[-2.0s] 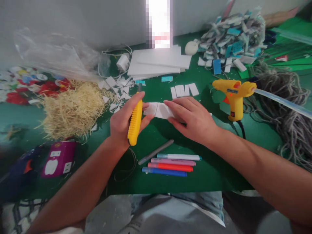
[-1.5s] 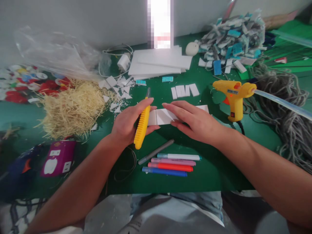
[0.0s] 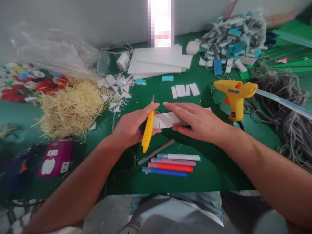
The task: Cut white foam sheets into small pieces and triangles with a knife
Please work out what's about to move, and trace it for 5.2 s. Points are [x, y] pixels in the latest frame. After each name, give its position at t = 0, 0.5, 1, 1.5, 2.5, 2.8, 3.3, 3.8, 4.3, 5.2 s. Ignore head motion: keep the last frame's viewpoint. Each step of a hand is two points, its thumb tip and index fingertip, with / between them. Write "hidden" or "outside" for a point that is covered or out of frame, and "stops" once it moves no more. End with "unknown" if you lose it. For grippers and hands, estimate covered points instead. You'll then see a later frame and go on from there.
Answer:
yellow utility knife: [149, 127] [149, 131] [152, 131] [153, 125] [140, 114] [140, 115] [140, 116] [142, 117] [151, 122] [150, 122]
small white foam rectangle: [156, 122] [157, 124] hidden hidden hidden hidden hidden hidden hidden [163, 118]
left hand: [160, 130]/[161, 105] [160, 131]/[163, 107] [161, 130]/[159, 111] [160, 123]/[158, 105] [147, 111]/[149, 95] [148, 111]/[151, 96] [148, 112]/[150, 97] [150, 113]/[152, 99] [160, 123]/[162, 110] [158, 123]/[162, 112]
right hand: [175, 125]/[162, 106] [176, 125]/[159, 112] [177, 124]/[160, 109] [176, 124]/[165, 104] [171, 119]/[159, 108] [169, 121]/[159, 107] [175, 120]/[166, 105] [175, 120]/[165, 107] [169, 122]/[158, 101] [178, 122]/[173, 118]

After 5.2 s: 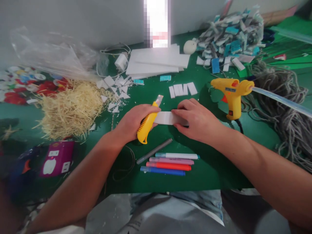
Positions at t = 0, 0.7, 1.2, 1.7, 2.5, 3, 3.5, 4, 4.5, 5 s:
yellow utility knife: [148, 122] [136, 116] [136, 118] [141, 134] [128, 126] [142, 130] [149, 134] [152, 134] stops
small white foam rectangle: [161, 118] [159, 117] [159, 117] [159, 117] [157, 113] stops
left hand: [156, 123]/[160, 112] [146, 114]/[147, 102] [145, 113]/[147, 102] [148, 125]/[155, 119] [139, 117]/[138, 107] [150, 122]/[156, 113] [155, 127]/[167, 117] [157, 128]/[166, 120] stops
right hand: [176, 122]/[171, 118] [172, 123]/[169, 113] [171, 124]/[164, 117] [175, 122]/[171, 116] [173, 122]/[170, 116] stops

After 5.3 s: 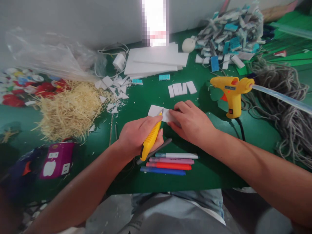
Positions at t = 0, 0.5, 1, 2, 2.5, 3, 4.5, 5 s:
yellow utility knife: [152, 138] [150, 142] [148, 146] [146, 151] [141, 155] [142, 137] [152, 132] [152, 132]
left hand: [157, 128]/[165, 122] [157, 130]/[166, 125] [154, 134]/[163, 128] [152, 137]/[159, 132] [149, 139]/[158, 135] [149, 128]/[160, 122] [165, 124]/[165, 113] [165, 120]/[162, 114]

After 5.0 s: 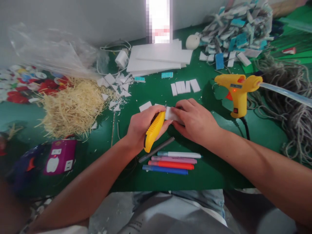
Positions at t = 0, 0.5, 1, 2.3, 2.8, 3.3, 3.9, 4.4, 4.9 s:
yellow utility knife: [155, 130] [152, 128] [151, 132] [148, 130] [148, 132] [152, 134] stops
left hand: [168, 118]/[165, 112] [163, 116]/[169, 109] [163, 118]/[171, 113] [161, 116]/[167, 112] [160, 117]/[165, 113] [163, 118]/[169, 115] stops

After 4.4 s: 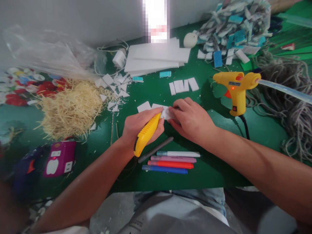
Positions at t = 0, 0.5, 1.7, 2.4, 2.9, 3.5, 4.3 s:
yellow utility knife: [147, 133] [148, 135] [146, 143] [135, 142] [148, 129] [150, 132] [147, 127]
left hand: [160, 117]/[167, 112] [161, 118]/[167, 113] [159, 126]/[167, 122] [154, 122]/[160, 116] [162, 117]/[165, 109] [161, 118]/[168, 114] [164, 115]/[165, 110]

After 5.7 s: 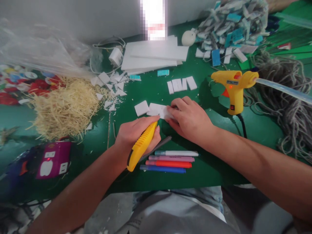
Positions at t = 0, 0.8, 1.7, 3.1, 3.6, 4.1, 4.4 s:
yellow utility knife: [142, 144] [148, 131] [140, 146] [129, 137] [142, 126] [145, 128] [149, 127]
long white foam strip: [173, 114] [173, 114] [172, 114] [171, 107] [169, 115] stops
left hand: [155, 126]/[163, 122] [163, 118]/[165, 109] [155, 126]/[162, 122] [149, 119]/[148, 104] [164, 130]/[149, 105] [162, 131]/[158, 112] [162, 130]/[158, 112]
right hand: [168, 117]/[167, 113] [167, 116]/[167, 112] [168, 117]/[167, 113] [171, 114]/[164, 96] [169, 127]/[156, 103] [172, 125]/[152, 102] [173, 123]/[152, 98]

